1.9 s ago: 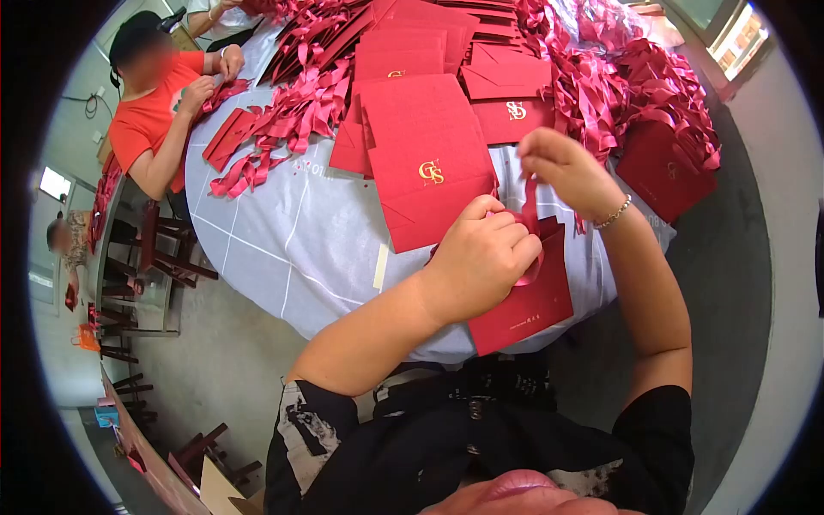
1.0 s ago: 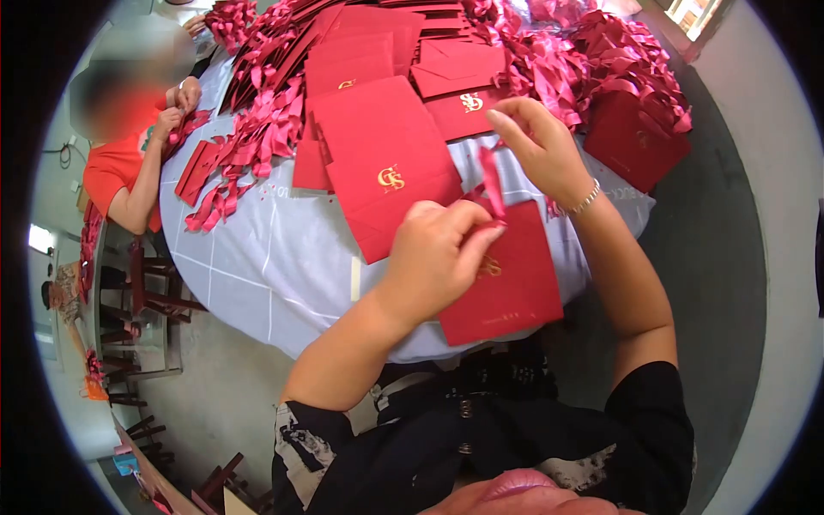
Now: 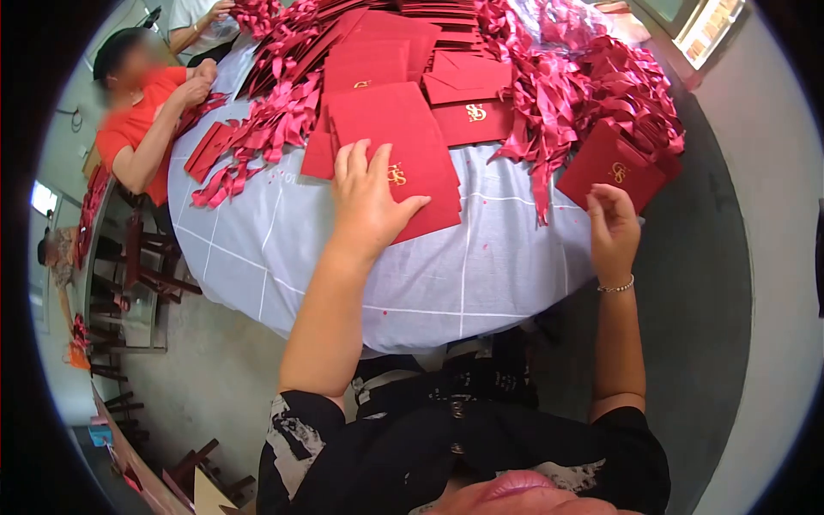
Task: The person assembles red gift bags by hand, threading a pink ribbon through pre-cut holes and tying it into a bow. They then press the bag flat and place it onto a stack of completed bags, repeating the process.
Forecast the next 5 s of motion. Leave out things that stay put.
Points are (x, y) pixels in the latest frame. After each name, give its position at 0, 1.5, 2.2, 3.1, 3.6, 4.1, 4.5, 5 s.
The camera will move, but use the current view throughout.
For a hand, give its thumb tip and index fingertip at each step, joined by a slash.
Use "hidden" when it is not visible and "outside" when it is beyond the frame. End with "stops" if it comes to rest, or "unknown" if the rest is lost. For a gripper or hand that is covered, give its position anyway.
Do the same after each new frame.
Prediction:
red gift bag with gold logo: (400, 164) (428, 228) (429, 229) (439, 233) (449, 244) (451, 232) (454, 237) (447, 238)
pink satin ribbon: hidden (508, 154) (433, 193) (435, 198) (441, 199) (446, 198) (467, 216) (441, 214)
left hand: (416, 198)/(382, 145) (427, 212)/(411, 177) (417, 205)/(407, 174) (418, 209)/(408, 181) (424, 213)/(421, 191) (424, 210)/(427, 185) (435, 215)/(431, 186) (420, 214)/(418, 182)
right hand: (590, 198)/(594, 190) (506, 164)/(500, 159) (431, 190)/(437, 192) (433, 199)/(433, 197) (434, 200)/(437, 195) (441, 177)/(448, 167) (437, 189)/(443, 183) (427, 153)/(443, 142)

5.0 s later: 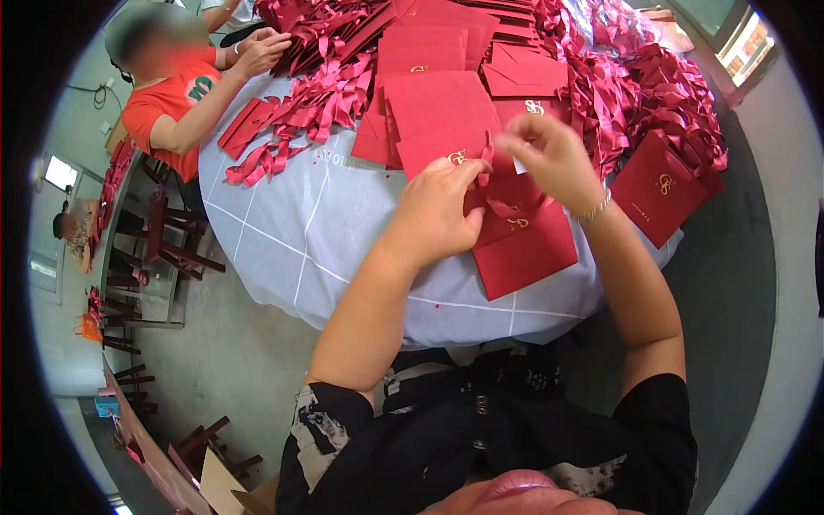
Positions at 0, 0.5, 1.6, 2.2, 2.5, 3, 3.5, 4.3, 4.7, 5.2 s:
red gift bag with gold logo: (520, 236) (499, 243) (505, 255) (502, 257) (504, 258) (514, 262) (513, 257) (522, 280) (550, 283) (532, 293)
pink satin ribbon: (505, 210) (531, 212) (527, 250) (531, 245) (530, 259) (526, 208) (529, 266) (537, 254) (564, 245) (536, 176)
left hand: (483, 208)/(484, 175) (485, 188)/(465, 191) (507, 234)/(505, 197) (512, 236)/(502, 198) (514, 232)/(504, 197) (517, 218)/(513, 200) (515, 220)/(512, 202) (525, 248)/(530, 232) (542, 279)/(551, 262) (546, 255)/(536, 247)
right hand: (495, 146)/(509, 136) (600, 237)/(599, 231) (562, 203)/(551, 178) (587, 200)/(559, 180) (541, 218)/(540, 216) (530, 210)/(534, 206) (528, 204)/(535, 202) (528, 172)/(523, 172) (498, 190)/(505, 225) (543, 132)/(535, 155)

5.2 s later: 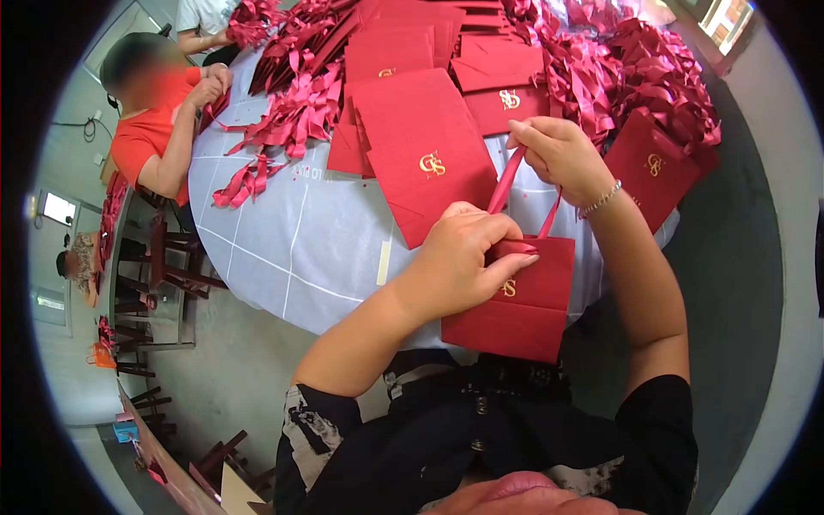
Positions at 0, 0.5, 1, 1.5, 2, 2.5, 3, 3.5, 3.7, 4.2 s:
red gift bag with gold logo: (512, 296) (509, 258) (494, 257) (495, 272) (491, 268) (487, 271) (475, 285) (471, 290) stops
pink satin ribbon: (511, 171) (467, 141) (516, 183) (509, 195) (495, 193) (491, 198) (477, 199) stops
pink satin ribbon: hidden hidden hidden hidden (579, 169) (573, 168) (515, 207) (516, 205) (513, 205) (522, 200)
left hand: (524, 255)/(513, 247) (468, 219)/(461, 184) (471, 242)/(464, 212) (458, 256)/(448, 233) (453, 263)/(438, 235) (452, 271)/(441, 236) (440, 270)/(433, 238) (437, 267)/(436, 240) stops
right hand: (513, 124)/(508, 149) (537, 240)/(524, 194) (521, 250)/(537, 205) (544, 240)/(546, 218) (578, 206)/(573, 200) (563, 200)/(556, 192) (456, 253)/(457, 248) (449, 255)/(450, 250) (442, 249)/(447, 251) (451, 255)/(448, 246)

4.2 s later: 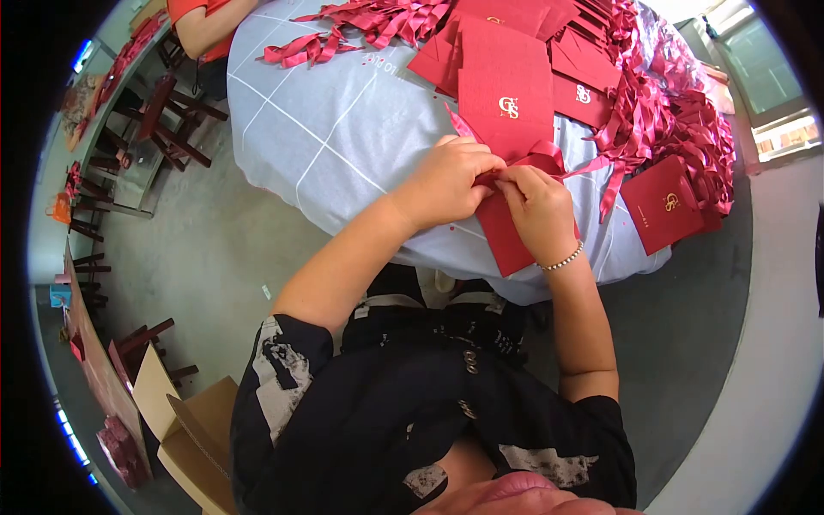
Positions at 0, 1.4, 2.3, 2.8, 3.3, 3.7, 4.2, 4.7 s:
red gift bag with gold logo: (505, 228) (553, 237) (584, 226) (589, 222) (585, 224) (588, 227) (591, 234) (598, 234)
pink satin ribbon: (546, 151) (439, 153) (553, 149) (559, 157) (562, 160) (563, 160) (564, 162) (570, 168)
pink satin ribbon: (583, 169) (554, 237) (616, 222) (592, 216) (574, 213) (590, 180) (592, 183) (593, 186)
left hand: (487, 193)/(502, 170) (485, 201)/(486, 181) (529, 190)/(526, 167) (535, 198)/(528, 179) (537, 196)/(532, 178) (538, 194)/(537, 182) (539, 195)/(537, 185) (543, 197)/(543, 186)
right hand: (502, 186)/(505, 177) (504, 173)/(522, 162) (617, 236)/(619, 234) (609, 209)/(600, 192) (555, 197)/(558, 192) (556, 189)/(558, 190) (555, 193)/(558, 193) (559, 197)/(562, 198)

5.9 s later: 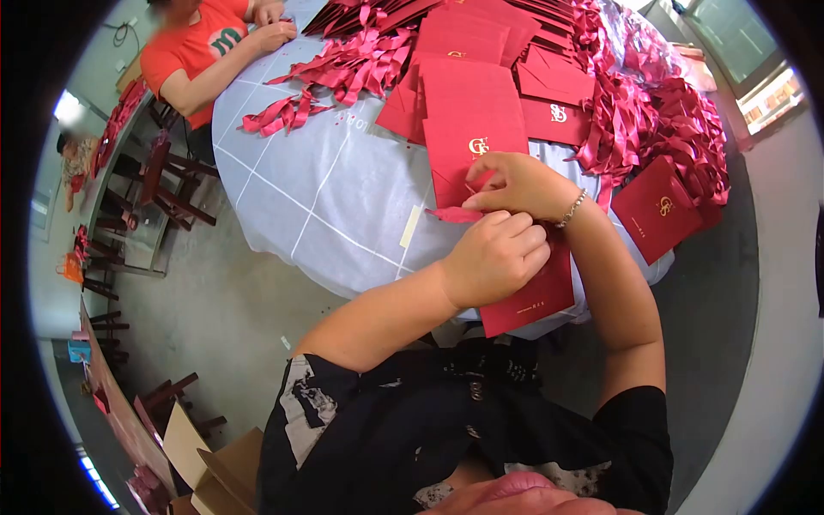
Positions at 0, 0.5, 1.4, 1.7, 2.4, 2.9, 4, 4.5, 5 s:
red gift bag with gold logo: (532, 286) (535, 288) (657, 209) (658, 216) stops
pink satin ribbon: (547, 233) (513, 187) (693, 194) (682, 194) stops
left hand: (528, 260)/(535, 249) (547, 254)/(542, 245) (700, 401)/(702, 377) (654, 503)/(638, 461) (648, 472)/(619, 437) (611, 495)/(588, 458) (593, 471)/(565, 445) (579, 494)/(552, 463) (592, 500)/(558, 477)
right hand: (468, 207)/(476, 186) (513, 156)/(513, 150) (648, 252)/(682, 248) (628, 261)/(670, 249) (602, 253)/(610, 241) (600, 252)/(604, 244) stops

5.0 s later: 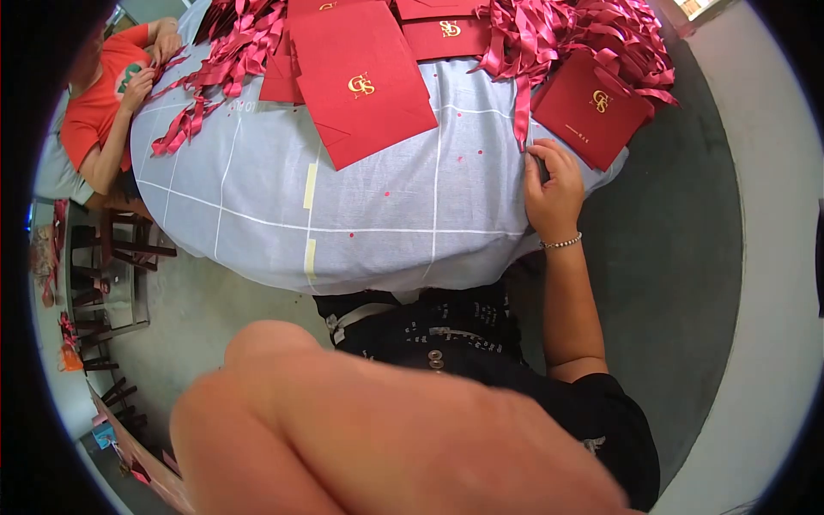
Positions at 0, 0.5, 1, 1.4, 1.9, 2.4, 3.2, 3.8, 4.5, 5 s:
red gift bag with gold logo: (360, 81) (360, 81) (360, 81) (360, 81) (360, 83) (388, 125) (403, 164) stops
pink satin ribbon: (521, 113) (521, 113) (521, 113) (521, 113) (517, 91) (498, 84) (470, 103) stops
left hand: outside/(374, 491) outside/(374, 510) (353, 102)/(343, 124) (349, 116)/(319, 77) (355, 126)/(328, 72) (377, 123)/(363, 64) (366, 144)/(355, 121) stops

